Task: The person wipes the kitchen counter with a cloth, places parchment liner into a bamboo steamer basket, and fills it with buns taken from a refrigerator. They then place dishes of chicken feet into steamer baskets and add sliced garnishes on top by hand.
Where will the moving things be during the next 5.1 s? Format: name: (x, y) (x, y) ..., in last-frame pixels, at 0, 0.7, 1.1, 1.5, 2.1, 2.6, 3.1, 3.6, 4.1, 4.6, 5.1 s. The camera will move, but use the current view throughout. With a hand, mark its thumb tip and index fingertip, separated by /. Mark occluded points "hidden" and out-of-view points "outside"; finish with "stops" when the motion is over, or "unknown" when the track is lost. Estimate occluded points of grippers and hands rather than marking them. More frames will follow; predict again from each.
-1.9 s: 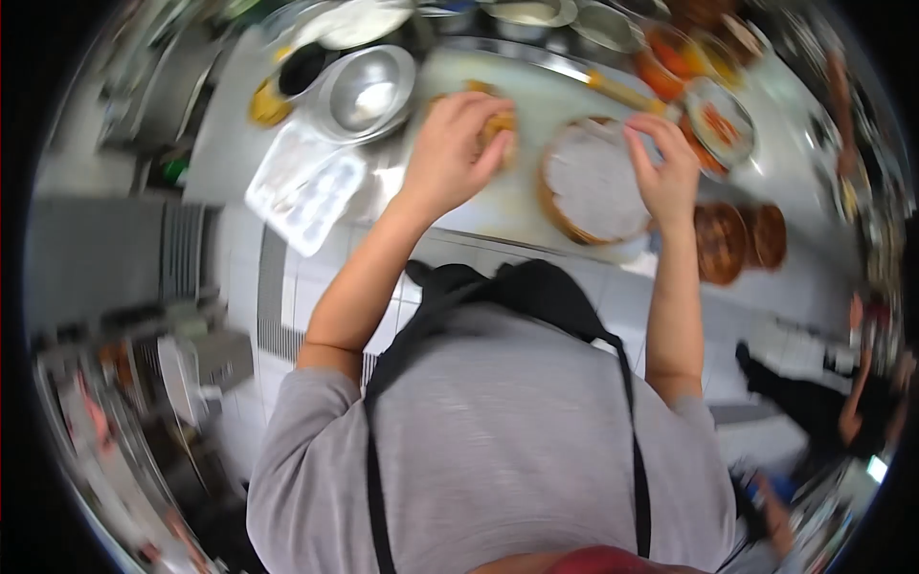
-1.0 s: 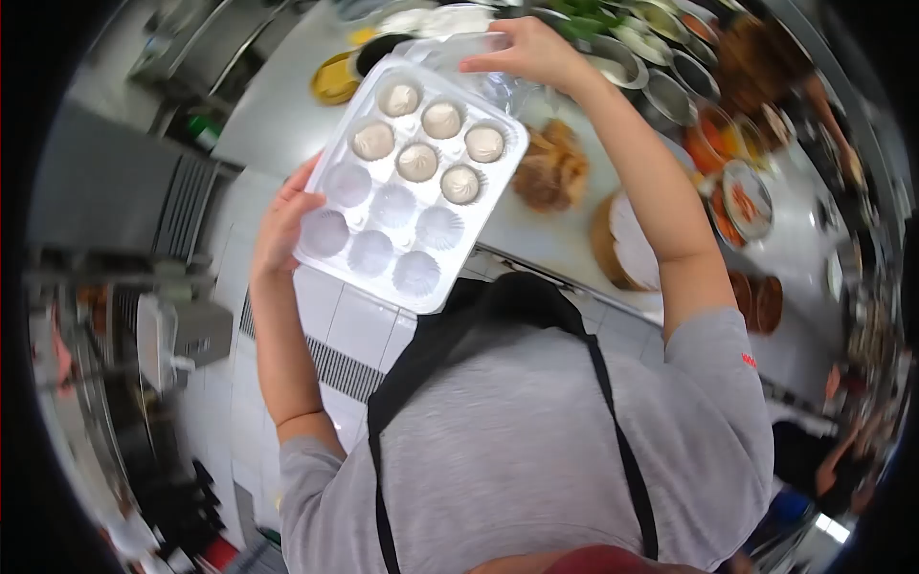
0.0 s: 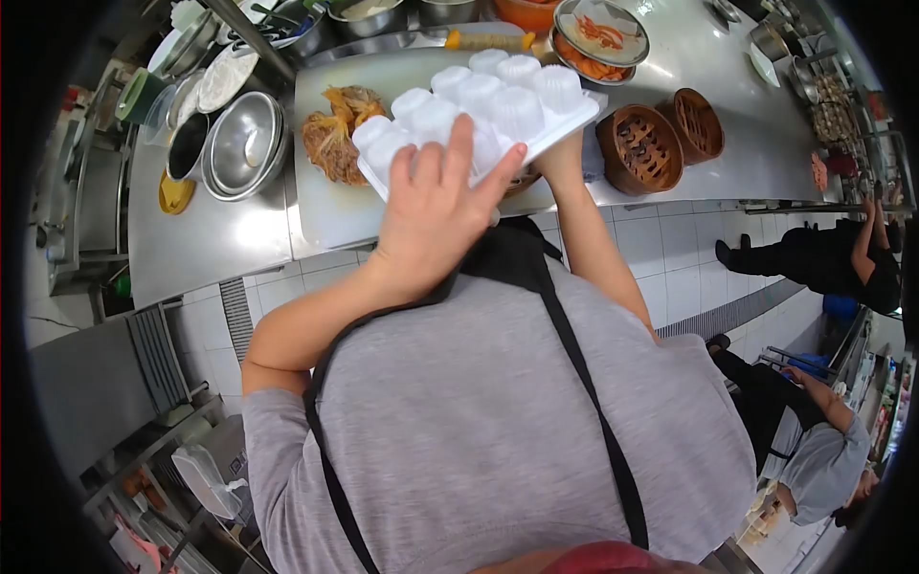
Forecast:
white plastic bun tray: (474, 122) (449, 33) (423, 76) (387, 85) (444, 101) (286, 41) (224, 401) (177, 507) hidden hidden hidden
left hand: (471, 178)/(515, 139) (383, 67)/(432, 14) (338, 79)/(352, 39) (307, 116)/(311, 76) (399, 171)/(459, 154) (234, 104)/(240, 45) (238, 409)/(237, 409) (187, 508)/(192, 499) (184, 317)/(181, 306) (415, 117)/(414, 97) (475, 93)/(494, 73)
right hand: (512, 112)/(529, 81) (499, 217)/(481, 210) (490, 216)/(485, 207) (511, 124)/(506, 81) (550, 101)/(544, 88) (505, 22)/(501, 22) (257, 172)/(256, 175) (161, 382)/(161, 383) (269, 251)/(271, 242) (522, 100)/(524, 82) (529, 103)/(526, 83)

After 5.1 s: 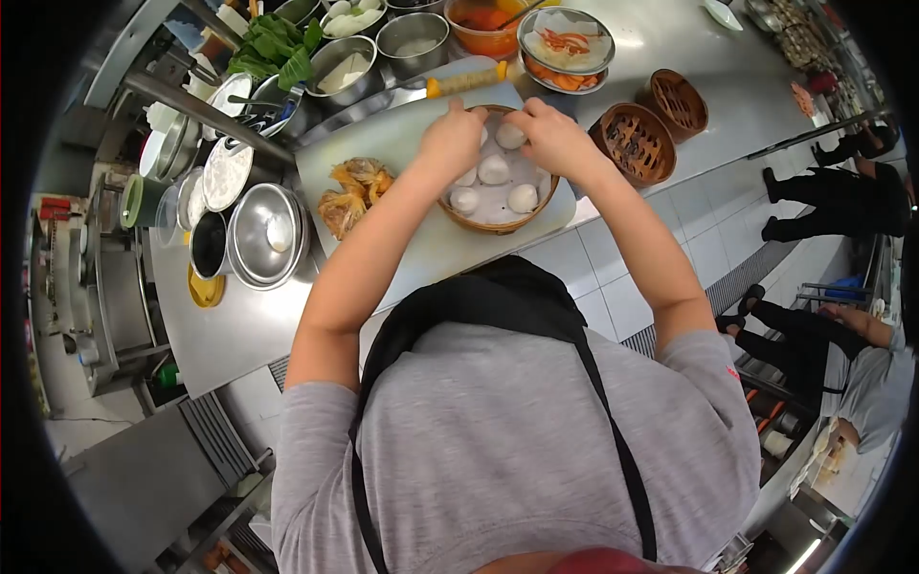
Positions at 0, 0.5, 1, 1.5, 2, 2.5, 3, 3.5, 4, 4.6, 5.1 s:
light bamboo steamer basket with parchment liner: (497, 169) (497, 169) (497, 169) (497, 169) (497, 169) (497, 169) (497, 169) (497, 169) (497, 169) (484, 182) (270, 315)
white bun: hidden (473, 146) (473, 146) (473, 146) (473, 146) (468, 149) (466, 148) (463, 148) (455, 149) (444, 161) (234, 317)
white bun: (510, 135) (511, 135) (511, 135) (511, 135) (511, 135) (509, 144) (512, 138) (511, 137) (510, 135) (501, 147) (256, 277)
white bun: (494, 169) (496, 161) (495, 167) (495, 167) (495, 167) (495, 167) (488, 160) (488, 163) (488, 163) (482, 176) (261, 317)
white bun: (523, 198) (523, 198) (521, 192) (525, 189) (528, 187) (532, 185) (531, 182) (532, 180) (532, 177) (530, 188) (312, 301)
white bun: hidden hidden hidden (482, 187) (497, 209) (498, 207) (498, 207) (498, 207) (498, 207) (498, 218) (301, 347)
white bun: hidden hidden (474, 177) (466, 192) (472, 189) (463, 191) (463, 191) (463, 191) (463, 193) (470, 197) (289, 333)
left hand: (470, 141)/(481, 116) (470, 176)/(456, 162) (483, 186)/(477, 166) (466, 204)/(457, 183) (462, 200)/(469, 174) (466, 162)/(477, 137) (478, 173)/(484, 145) (463, 155)/(472, 132) (456, 201)/(450, 181) (418, 186)/(413, 200) (226, 340)/(236, 347)
right hand: (521, 139)/(513, 120) (496, 178)/(496, 152) (522, 202)/(528, 177) (496, 193)/(475, 172) (514, 213)/(495, 189) (506, 160)/(496, 141) (537, 183)/(530, 160) (507, 155)/(497, 134) (519, 138)/(508, 120) (534, 152)/(547, 162) (287, 257)/(310, 260)

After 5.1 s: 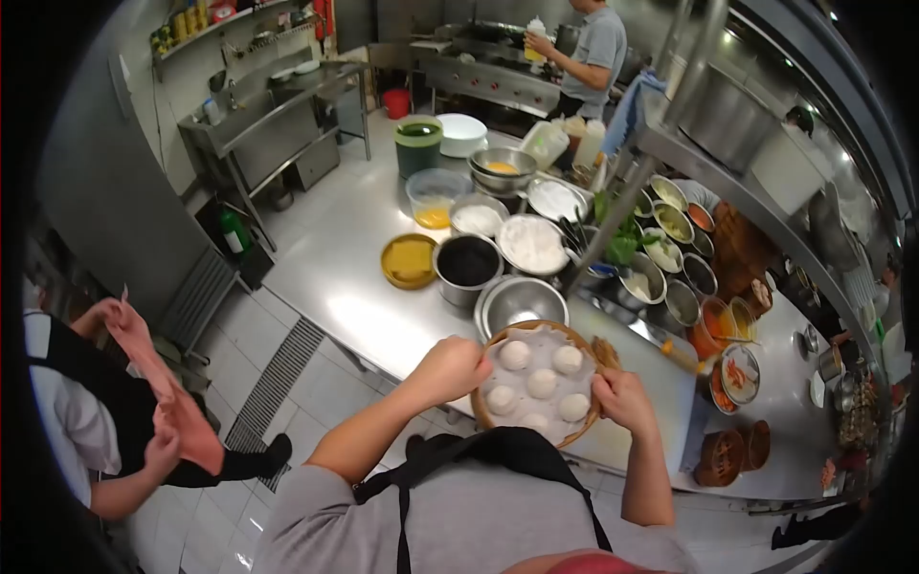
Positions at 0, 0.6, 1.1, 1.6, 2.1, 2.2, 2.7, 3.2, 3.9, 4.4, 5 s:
light bamboo steamer basket with parchment liner: (538, 385) (331, 244) (338, 223) stops
white bun: (514, 354) (339, 217) (338, 200) (337, 198) (337, 198) (337, 198) (337, 198) (337, 198) (337, 198) hidden hidden
white bun: (567, 359) (357, 236) (354, 209) (354, 205) (354, 205) (354, 205) (354, 205) (354, 205) (354, 205) hidden hidden
white bun: (541, 382) (330, 238) (336, 216) (336, 213) (336, 213) (336, 213) (336, 213) (336, 213) (336, 213) hidden hidden
white bun: (573, 408) (344, 263) (350, 229) (348, 223) (348, 223) (348, 223) (348, 223) (348, 223) (348, 223) hidden hidden
white bun: (534, 423) (314, 263) (329, 234) (328, 228) (328, 228) (328, 228) (328, 228) (328, 228) (328, 228) hidden hidden
white bun: (501, 399) (310, 238) (318, 222) (316, 217) (316, 217) (316, 217) (316, 217) (316, 217) (316, 217) hidden hidden
left hand: (487, 356)/(473, 364) (295, 245)/(297, 262) (313, 226)/(313, 235) (306, 231)/(302, 240) (331, 230)/(332, 230) (331, 231)/(332, 231) (334, 235)/(335, 234) (332, 242)/(331, 238) (352, 245)/(352, 240) (401, 255)/(402, 251) (566, 347)/(568, 338)
right hand: (597, 373)/(596, 387) (490, 354)/(497, 349) (506, 370)/(515, 366) (498, 362)/(508, 357) (487, 360)/(496, 353) (487, 361)/(496, 356) (481, 358)/(490, 351) (477, 356)/(488, 347) (489, 361)/(497, 354) (525, 386)/(530, 385) (686, 421)/(687, 422)

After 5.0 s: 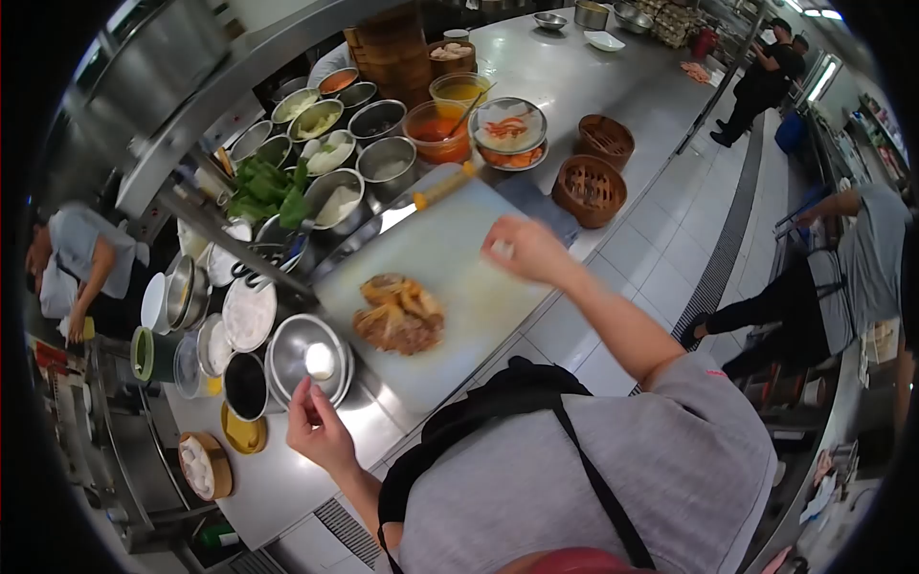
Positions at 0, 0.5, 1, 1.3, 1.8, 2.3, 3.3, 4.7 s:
empty dark bamboo steamer basket: (605, 142) (615, 130) (622, 126) (633, 141) (600, 119) (594, 100) stops
bamboo steamer basket with a dish of chicken feet: hidden hidden hidden hidden hidden hidden (438, 3) (564, 240)
left hand: (314, 384)/(308, 375) (550, 278)/(542, 273) (629, 302)/(620, 301) (638, 251)/(623, 248) (582, 124)/(571, 128) (579, 173)/(577, 182) (569, 143)/(564, 143) (618, 249)/(579, 268)
right hand: (494, 246)/(498, 243) (615, 153)/(615, 141) (638, 136)/(634, 129) (661, 157)/(657, 149) (640, 133)/(628, 106) (465, 25)/(462, 17) outside (382, 41)/(379, 36)

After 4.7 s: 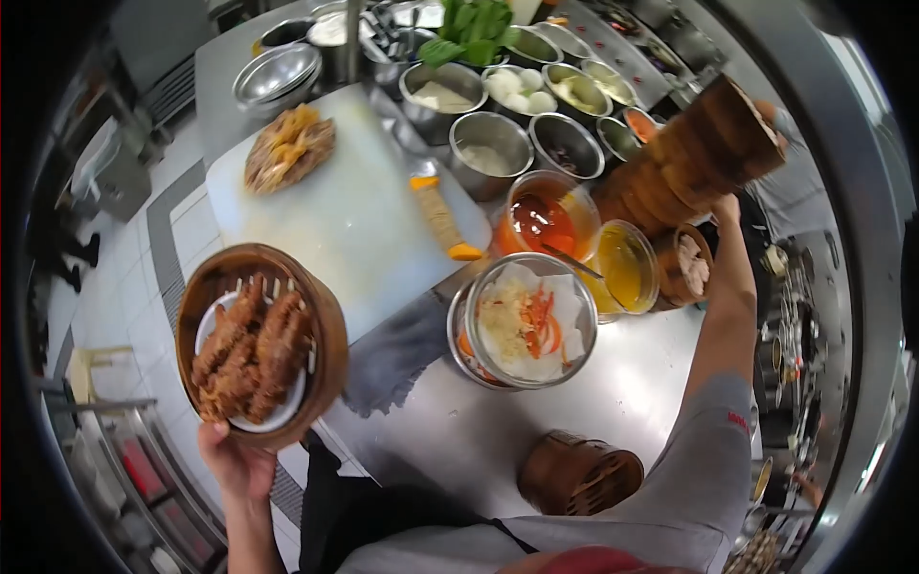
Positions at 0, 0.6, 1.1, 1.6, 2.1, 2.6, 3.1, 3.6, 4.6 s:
bamboo steamer basket with a dish of chicken feet: (260, 346) (271, 306) (276, 284) (272, 246) (261, 231) stops
bamboo steamer basket with a dish of chicken feet: hidden hidden (784, 277) (531, 351) (369, 260) stops
pinch of sliced garnish: hidden hidden hidden hidden hidden hidden (531, 271) (423, 248) (414, 246)
left hand: (220, 418)/(239, 365) (234, 351)/(255, 321) (240, 315)/(254, 304) (230, 254)/(242, 247) (216, 224)/(234, 212) (189, 220)/(208, 203) (171, 212)/(189, 195) (157, 213)/(172, 189) (193, 213)/(209, 189)
right hand: (710, 187)/(717, 186) (721, 189)/(730, 189) (779, 307)/(791, 303) (560, 463)/(590, 429) (360, 329)/(381, 317) (520, 311)/(535, 307) (485, 256)/(495, 247) (388, 225)/(388, 214) (533, 312)/(540, 308)

